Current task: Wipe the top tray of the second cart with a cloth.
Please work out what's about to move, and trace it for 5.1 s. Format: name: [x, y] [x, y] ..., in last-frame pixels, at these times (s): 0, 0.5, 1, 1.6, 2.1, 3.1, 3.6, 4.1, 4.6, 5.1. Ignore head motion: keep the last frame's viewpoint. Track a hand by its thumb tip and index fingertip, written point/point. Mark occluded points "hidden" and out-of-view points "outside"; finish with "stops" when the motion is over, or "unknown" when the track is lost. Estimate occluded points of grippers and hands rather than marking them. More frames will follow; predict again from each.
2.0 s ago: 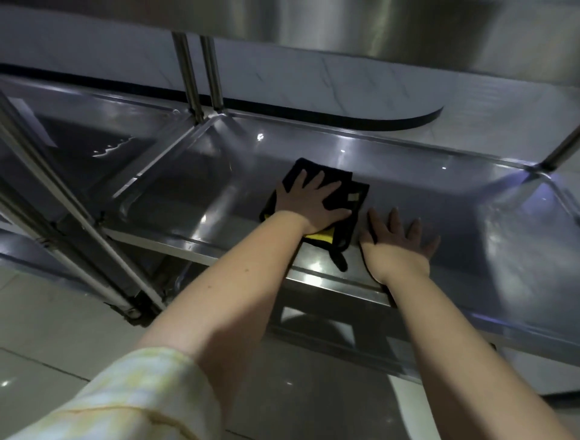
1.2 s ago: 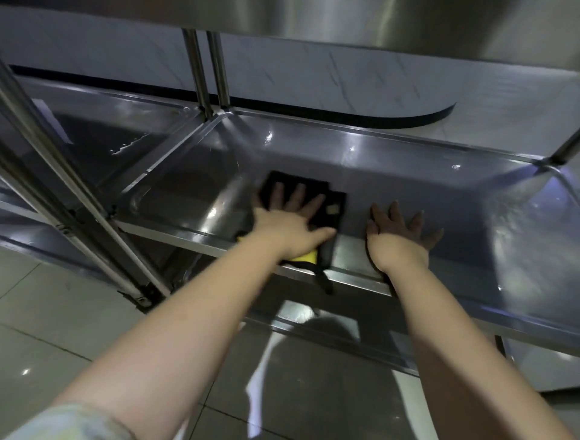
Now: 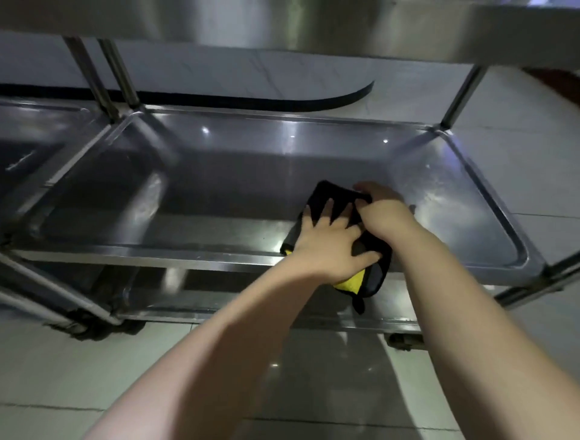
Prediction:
black and yellow cloth: [337, 238] [333, 243] [367, 375] [368, 316] [402, 305] [340, 275] [380, 272] [323, 268] [387, 260] [387, 261]
left hand: [377, 249]/[366, 216] [306, 233]/[295, 202] [330, 352]/[324, 344] [347, 293]/[340, 286] [315, 296]/[317, 276] [303, 288]/[302, 268] [290, 271]/[290, 254] [287, 275]/[291, 255] [297, 273]/[298, 255] [296, 272]/[295, 254]
right hand: [359, 196]/[354, 183] [332, 218]/[344, 198] [397, 371]/[400, 354] [392, 297]/[409, 288] [370, 297]/[379, 278] [313, 274]/[319, 254] [358, 272]/[366, 254] [296, 279]/[295, 259] [357, 258]/[364, 243] [365, 264]/[369, 247]

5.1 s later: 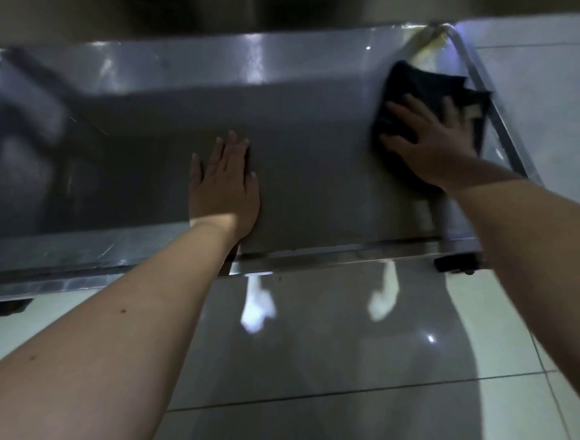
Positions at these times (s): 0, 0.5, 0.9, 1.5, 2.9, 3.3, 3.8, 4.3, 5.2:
black and yellow cloth: [430, 124] [298, 211] [493, 199] [245, 223] [269, 164] [123, 148] [266, 128] [209, 180] [134, 211]
left hand: [248, 170]/[242, 135] [236, 172]/[231, 128] [245, 175]/[241, 131] [214, 201]/[208, 163] [308, 170]/[307, 131] [170, 145]/[146, 114] [310, 132]/[301, 99] [256, 179]/[240, 141] [172, 214]/[159, 171]
right hand: [384, 138]/[390, 104] [243, 256]/[242, 208] [443, 214]/[441, 175] [246, 217]/[242, 173] [313, 170]/[324, 135] [305, 170]/[316, 135] [307, 171]/[318, 134] [303, 171]/[315, 138] [183, 202]/[189, 165]

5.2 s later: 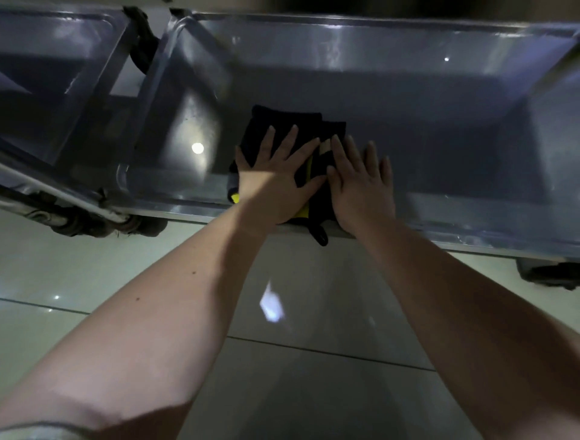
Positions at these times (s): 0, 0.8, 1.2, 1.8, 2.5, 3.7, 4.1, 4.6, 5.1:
black and yellow cloth: [288, 168] [295, 163] [208, 153] [179, 130] [310, 115] [202, 121] [236, 171] [372, 210] [390, 237]
left hand: [322, 176]/[315, 138] [328, 176]/[320, 136] [251, 156]/[237, 123] [218, 131]/[197, 103] [347, 126]/[338, 89] [239, 120]/[220, 90] [273, 181]/[261, 141] [420, 257]/[428, 221] [347, 236]/[342, 204]
right hand: [332, 167]/[340, 137] [337, 160]/[349, 137] [319, 172]/[335, 141] [319, 174]/[343, 138] [318, 174]/[360, 134] [315, 176]/[362, 140] [329, 175]/[354, 145] [380, 156]/[404, 140] [393, 229]/[410, 214]

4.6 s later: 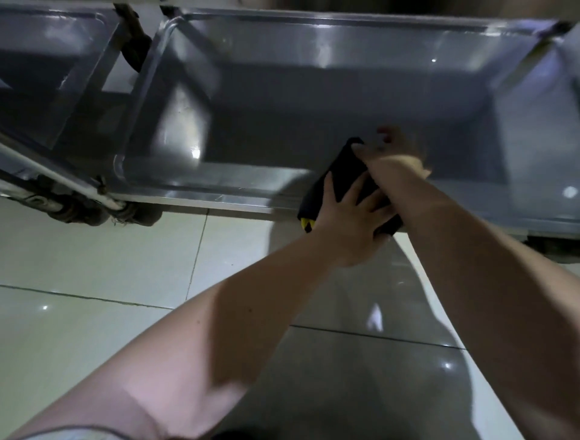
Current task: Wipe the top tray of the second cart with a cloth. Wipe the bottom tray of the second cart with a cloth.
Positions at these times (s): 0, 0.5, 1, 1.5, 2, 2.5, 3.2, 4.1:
black and yellow cloth: [349, 192] [363, 215] [411, 208] hidden hidden hidden hidden hidden
left hand: [390, 232]/[398, 200] [324, 214]/[320, 186] [353, 202]/[357, 198] unknown
right hand: [354, 142]/[377, 128] [366, 207]/[381, 194] [447, 228]/[451, 206] unknown

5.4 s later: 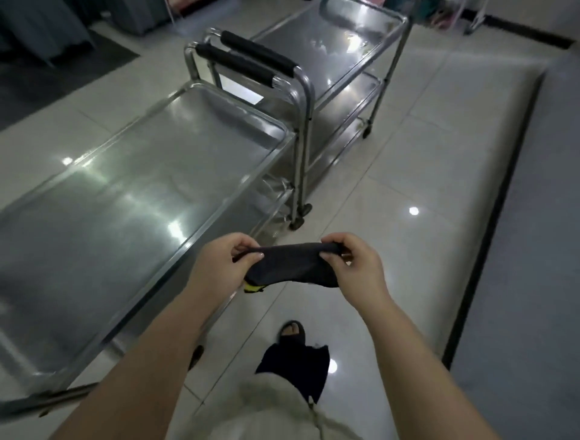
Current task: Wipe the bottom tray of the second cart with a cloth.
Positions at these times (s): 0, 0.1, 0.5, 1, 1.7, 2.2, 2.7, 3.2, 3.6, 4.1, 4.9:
black and yellow cloth: [292, 264] [298, 244] [310, 195] [315, 226] [286, 243] [270, 232] [268, 224] [269, 215] [243, 248] [251, 227] [253, 219]
left hand: [259, 257]/[261, 253] [269, 241]/[269, 236] [283, 201]/[283, 196] [299, 235]/[299, 232] [274, 247]/[273, 247] [248, 247]/[243, 240] [241, 259]/[232, 254] [241, 259]/[231, 254] [235, 262]/[225, 257] stops
right hand: [325, 254]/[320, 243] [328, 237]/[324, 225] [328, 190]/[325, 180] [326, 216]/[322, 208] [289, 230]/[290, 227] [259, 228]/[261, 213] [255, 233]/[252, 222] [259, 223]/[256, 212] [237, 261]/[227, 255] [241, 236]/[235, 227] [243, 226]/[238, 217]

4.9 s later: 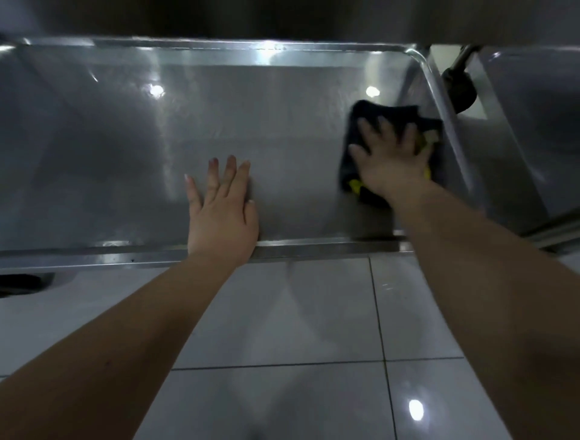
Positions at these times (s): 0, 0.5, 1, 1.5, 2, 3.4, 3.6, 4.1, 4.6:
black and yellow cloth: [391, 152] [339, 184] [324, 200] [252, 193] [199, 214] [334, 150] [331, 223] [400, 173] [272, 216]
left hand: [244, 197]/[240, 158] [238, 194]/[233, 157] [230, 192]/[237, 159] [135, 189]/[137, 154] [114, 186]/[116, 151] [160, 195]/[166, 162] [189, 191]/[201, 156] [251, 196]/[262, 169] [208, 166]/[221, 145]
right hand: [353, 144]/[362, 118] [296, 186]/[295, 151] [277, 198]/[286, 161] [213, 200]/[208, 164] [169, 243]/[149, 214] [294, 151]/[301, 123] [296, 240]/[289, 201] [361, 177]/[372, 147] [215, 235]/[227, 188]

